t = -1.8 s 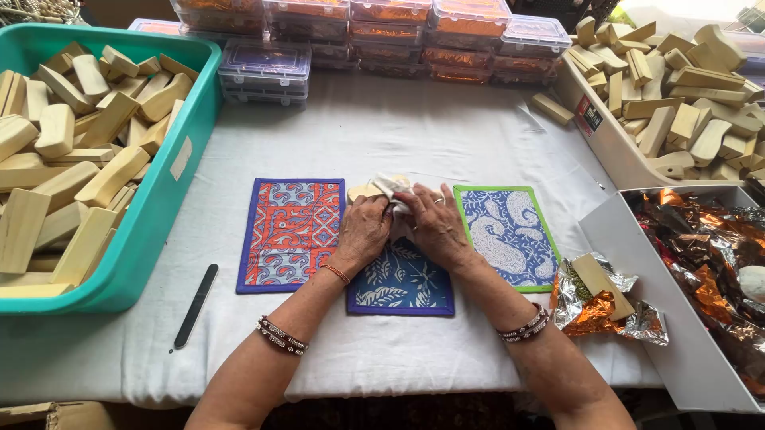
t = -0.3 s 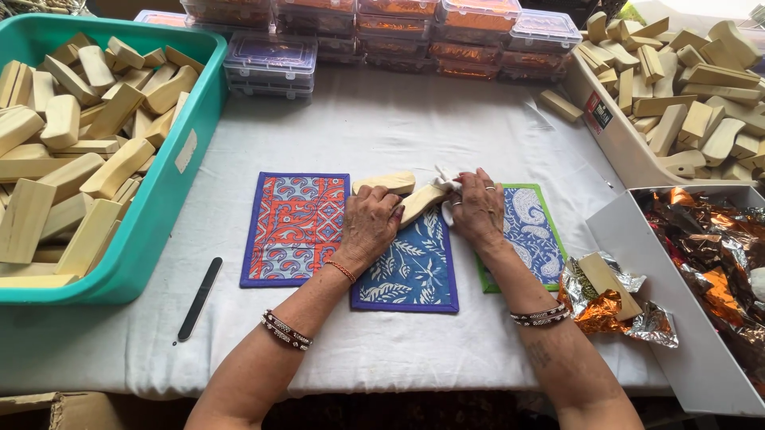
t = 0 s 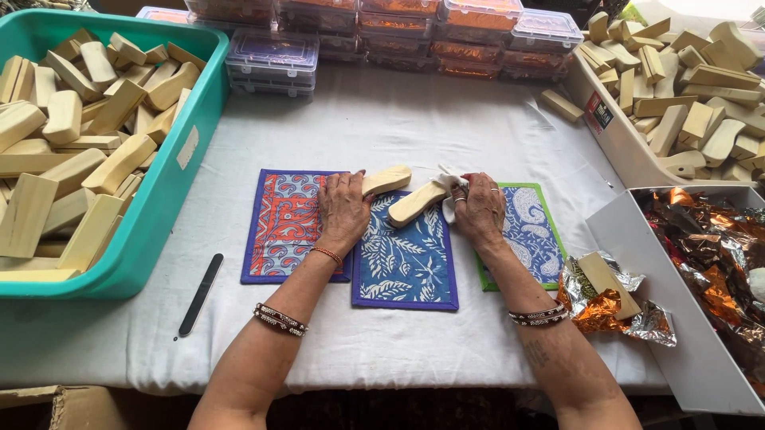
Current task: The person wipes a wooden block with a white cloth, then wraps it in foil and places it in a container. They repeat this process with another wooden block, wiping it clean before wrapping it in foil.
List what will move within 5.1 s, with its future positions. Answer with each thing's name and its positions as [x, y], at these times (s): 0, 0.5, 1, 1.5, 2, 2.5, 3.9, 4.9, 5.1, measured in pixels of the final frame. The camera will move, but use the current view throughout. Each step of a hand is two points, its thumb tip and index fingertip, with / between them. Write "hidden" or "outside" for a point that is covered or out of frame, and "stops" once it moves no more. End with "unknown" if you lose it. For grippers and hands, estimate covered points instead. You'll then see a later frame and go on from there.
white cloth: [451, 191] [410, 192] [444, 173] [437, 188] [428, 185] [454, 183] [464, 184] stops
curved pale wooden block: [384, 180] [400, 187] [418, 194] [411, 198] [407, 201] [414, 197] stops
crumpled silver and orange foil: [604, 311] [604, 311] [604, 311] [604, 311] [604, 311] [604, 311] [572, 298] stops
flat tan wooden block: [608, 285] [608, 285] [608, 285] [608, 285] [608, 285] [608, 285] hidden [592, 275] [590, 272]
left hand: [373, 195]/[362, 169] [403, 218]/[400, 196] [412, 215]/[402, 189] [407, 211]/[401, 193] [405, 228]/[391, 179] [409, 233]/[389, 164] [406, 230]/[404, 192] stops
right hand: [453, 185]/[463, 183] [415, 212]/[412, 190] [447, 181]/[454, 167] [442, 184]/[445, 179] [431, 190]/[439, 176] [459, 179]/[466, 174] [584, 267]/[583, 259] [596, 300]/[591, 289] [601, 291]/[593, 278]

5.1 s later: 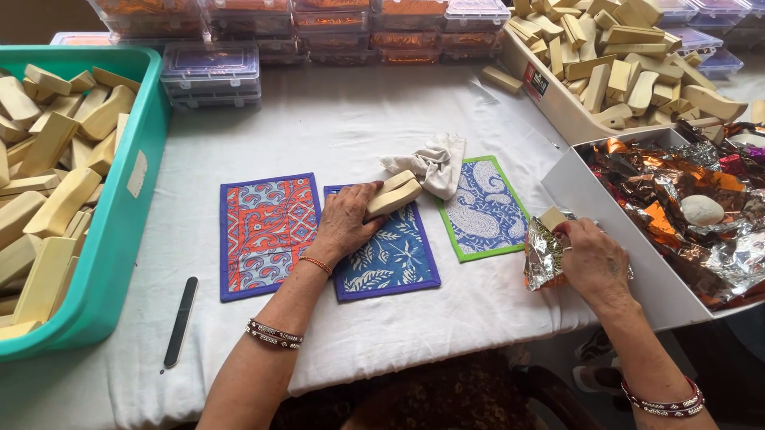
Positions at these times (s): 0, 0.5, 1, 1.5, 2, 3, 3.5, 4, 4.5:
white cloth: [433, 165] [433, 165] [433, 165] [427, 159] [350, 177] [450, 165] stops
curved pale wooden block: [391, 185] [391, 184] [391, 184] [390, 184] [384, 177] [371, 163] [363, 166] [372, 176] [379, 180]
curved pale wooden block: [394, 198] [395, 197] [395, 197] [395, 197] [387, 193] [370, 185] [380, 182] [385, 183] [397, 200]
crumpled silver and orange foil: [547, 257] [570, 257] stops
left hand: [386, 221]/[379, 184] [386, 221]/[379, 183] [385, 220]/[377, 180] [389, 219]/[367, 195] [372, 207]/[364, 192] [374, 186]/[349, 170] [352, 174]/[344, 166] [362, 178]/[357, 173] [367, 181]/[361, 173]
right hand: [571, 242]/[563, 233] [462, 289]/[457, 293] [566, 203]/[613, 192] [427, 175]/[426, 158] [363, 199]/[364, 181] [391, 199]/[393, 168] [392, 185]/[404, 162] [386, 182]/[401, 164] [391, 207]/[386, 157]

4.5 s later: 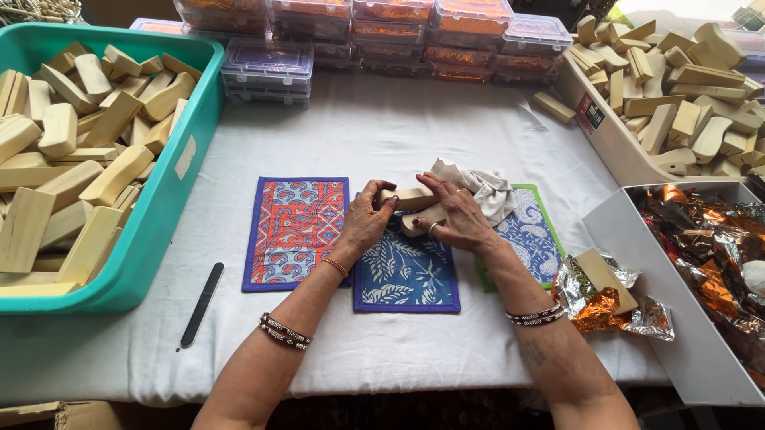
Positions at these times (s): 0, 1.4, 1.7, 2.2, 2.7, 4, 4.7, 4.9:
white cloth: [482, 191] [482, 191] [468, 181] [379, 191] [449, 186] [449, 184] [470, 162] [479, 181]
curved pale wooden block: [409, 197] [408, 200] [408, 201] [427, 191] [412, 201] [415, 201] [417, 202] [407, 204]
curved pale wooden block: [424, 220] [412, 212] [408, 215] [433, 201] [414, 216] [419, 216] [420, 217] [410, 218]
left hand: [397, 197]/[393, 188] [415, 214]/[400, 185] [402, 233]/[382, 201] [400, 241]/[391, 213] [411, 233]/[388, 200] stops
right hand: [417, 227]/[420, 175] [422, 210]/[428, 194] [458, 203]/[459, 182] [393, 209]/[392, 182] [453, 178]/[456, 175] [453, 178]/[459, 176] [460, 176]/[470, 164] [425, 197]/[428, 184]

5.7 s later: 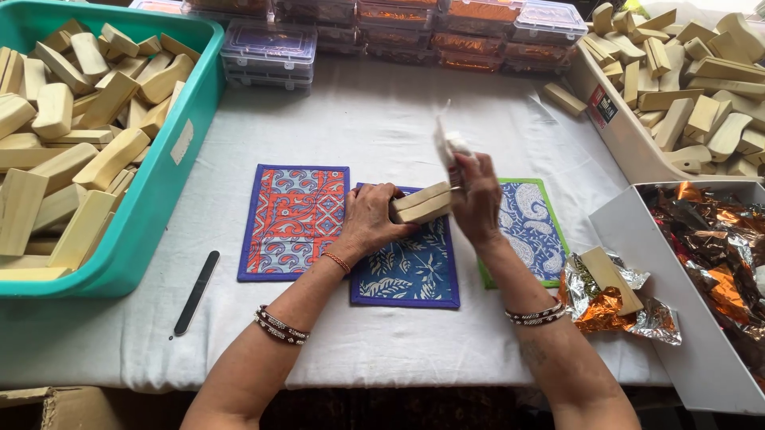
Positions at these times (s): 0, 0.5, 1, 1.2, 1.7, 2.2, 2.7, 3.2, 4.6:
white cloth: [451, 146] [435, 163] [398, 182] [431, 166] [411, 184] [407, 171] [456, 163] [432, 169] [436, 157]
curved pale wooden block: [421, 196] [419, 195] [405, 201] [419, 196] [422, 195] [425, 194] [428, 193] [419, 194] [418, 197]
curved pale wooden block: [426, 209] [424, 209] [409, 213] [424, 208] [425, 207] [427, 206] [428, 205] [421, 206] [420, 212]
left hand: [415, 231]/[400, 200] [419, 230]/[401, 200] [413, 226]/[400, 198] [422, 225]/[403, 196] [407, 198]/[398, 188] [413, 227]/[409, 191] [415, 220]/[406, 190] [417, 218]/[408, 190] [417, 230]/[396, 197]
right hand: [456, 167]/[456, 154] [450, 171]/[453, 177] [413, 187]/[418, 185] [453, 168]/[451, 175] [420, 181]/[425, 179] [422, 184]/[425, 178] [469, 160]/[468, 164] [446, 171]/[450, 173] [449, 172]/[452, 177]

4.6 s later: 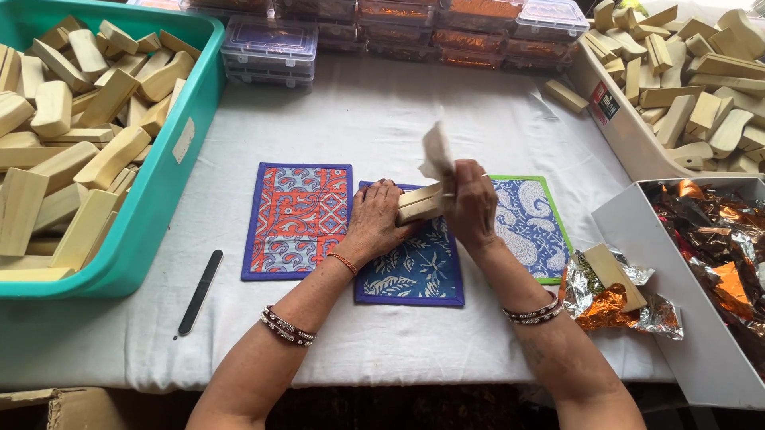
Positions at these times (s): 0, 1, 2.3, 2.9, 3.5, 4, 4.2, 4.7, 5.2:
white cloth: [438, 155] [409, 175] [403, 186] [416, 170] [452, 148] [427, 162] [449, 155] [414, 169] [496, 166]
curved pale wooden block: [420, 195] [405, 200] hidden hidden [424, 189] [419, 194] [420, 190] [407, 194] [419, 189]
left hand: [418, 229]/[398, 195] [411, 225]/[392, 192] [394, 190]/[385, 179] [409, 209]/[398, 179] [417, 204]/[405, 182] [413, 197]/[399, 189] [422, 227]/[397, 192] [413, 223]/[395, 191] [421, 223]/[395, 191]
right hand: [450, 170]/[454, 175] [423, 183]/[426, 180] [420, 188]/[422, 182] [429, 180]/[436, 163] [460, 167]/[460, 162] [438, 171]/[444, 175] [460, 165]/[463, 170] [425, 183]/[432, 172] [464, 166]/[469, 150]

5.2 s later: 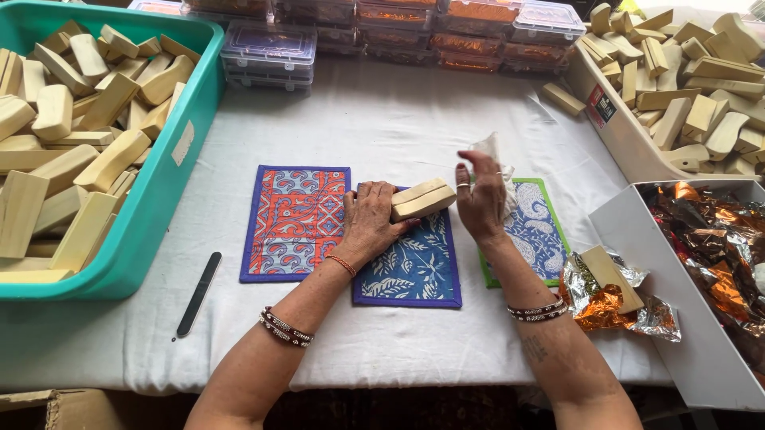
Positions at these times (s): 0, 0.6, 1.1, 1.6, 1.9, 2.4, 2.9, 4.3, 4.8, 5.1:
white cloth: [494, 167] [491, 182] stops
curved pale wooden block: [418, 191] [405, 195] [424, 189] [429, 191] [418, 191] [400, 193] [404, 197] stops
curved pale wooden block: [424, 204] [407, 209] [432, 201] [437, 203] [424, 204] [403, 206] [408, 209] stops
left hand: [420, 225]/[394, 193] [408, 225]/[391, 189] [418, 194]/[406, 180] [427, 214]/[419, 204] [418, 201]/[415, 184] [409, 203]/[394, 185] [403, 196]/[391, 186] unknown
right hand: [462, 168]/[467, 152] [423, 190]/[420, 188] [380, 238]/[376, 214] [394, 234]/[382, 213] [393, 225]/[391, 194] [401, 224]/[407, 182] [397, 226]/[404, 184] [400, 227]/[408, 189] stops

